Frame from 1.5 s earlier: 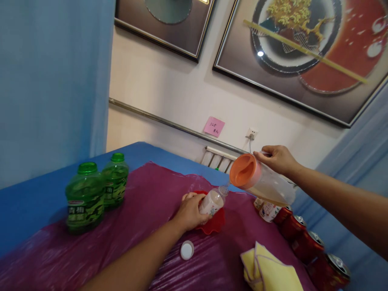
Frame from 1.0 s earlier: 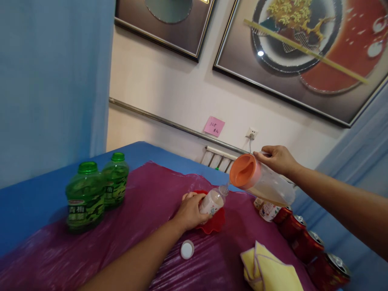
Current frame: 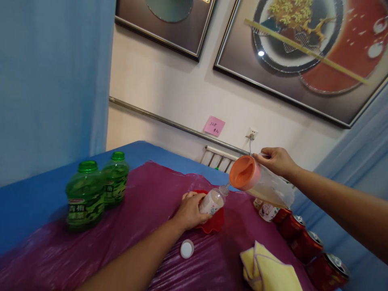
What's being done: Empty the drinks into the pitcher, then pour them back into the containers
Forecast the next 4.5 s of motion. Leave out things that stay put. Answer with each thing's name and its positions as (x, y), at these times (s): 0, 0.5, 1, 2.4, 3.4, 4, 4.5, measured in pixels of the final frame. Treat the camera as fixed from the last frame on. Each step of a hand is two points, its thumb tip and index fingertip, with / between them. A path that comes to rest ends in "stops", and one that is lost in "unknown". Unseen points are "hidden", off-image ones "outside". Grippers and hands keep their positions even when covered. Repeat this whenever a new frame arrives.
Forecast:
small clear bottle with white patterned label: (213, 203) (213, 203) (213, 203) (210, 195) (209, 194) (209, 193) (216, 201)
white bottle cap: (187, 248) (187, 248) (187, 248) (187, 248) (185, 252) (185, 266) (241, 191)
left hand: (210, 217)/(208, 199) (210, 217)/(209, 198) (210, 217)/(209, 197) (209, 206)/(205, 189) (207, 206)/(202, 186) (212, 201)/(204, 189) (214, 213)/(211, 191)

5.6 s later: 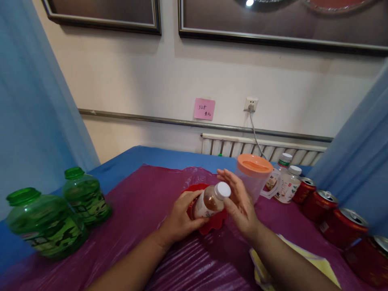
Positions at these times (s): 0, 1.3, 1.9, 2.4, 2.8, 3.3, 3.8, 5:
right hand: (223, 200)/(225, 174) (221, 197)/(218, 179) (221, 198)/(224, 184) (224, 197)/(223, 181) (217, 200)/(222, 184) (221, 199)/(224, 181) (219, 203)/(227, 179) (204, 213)/(213, 181)

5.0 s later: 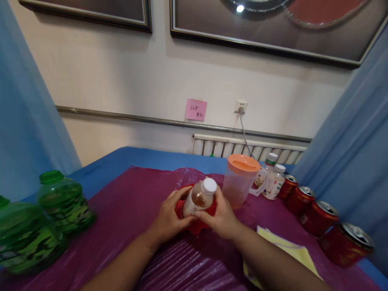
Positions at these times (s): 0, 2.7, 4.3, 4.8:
small clear bottle with white patterned label: (198, 200) (286, 200) stops
white bottle cap: (209, 186) (295, 184) stops
green plastic bottle: (65, 204) (105, 183) (190, 194) (191, 195)
left hand: (197, 214)/(193, 189) (183, 210)/(188, 206) (194, 205)/(186, 186) (195, 206)/(190, 187)
right hand: (196, 214)/(205, 183) (116, 166)/(118, 155) (261, 160)/(259, 162) unknown

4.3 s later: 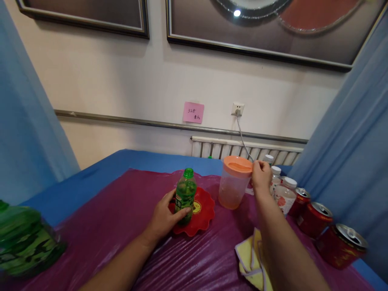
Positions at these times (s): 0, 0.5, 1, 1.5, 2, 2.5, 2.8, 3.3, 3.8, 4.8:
clear pitcher with orange lid: (235, 183) (235, 177) (235, 170) (236, 161) (231, 163) (230, 164) (230, 163) (231, 161) stops
left hand: (189, 208)/(182, 189) (190, 209)/(185, 189) (188, 209)/(182, 191) (190, 213)/(186, 193) stops

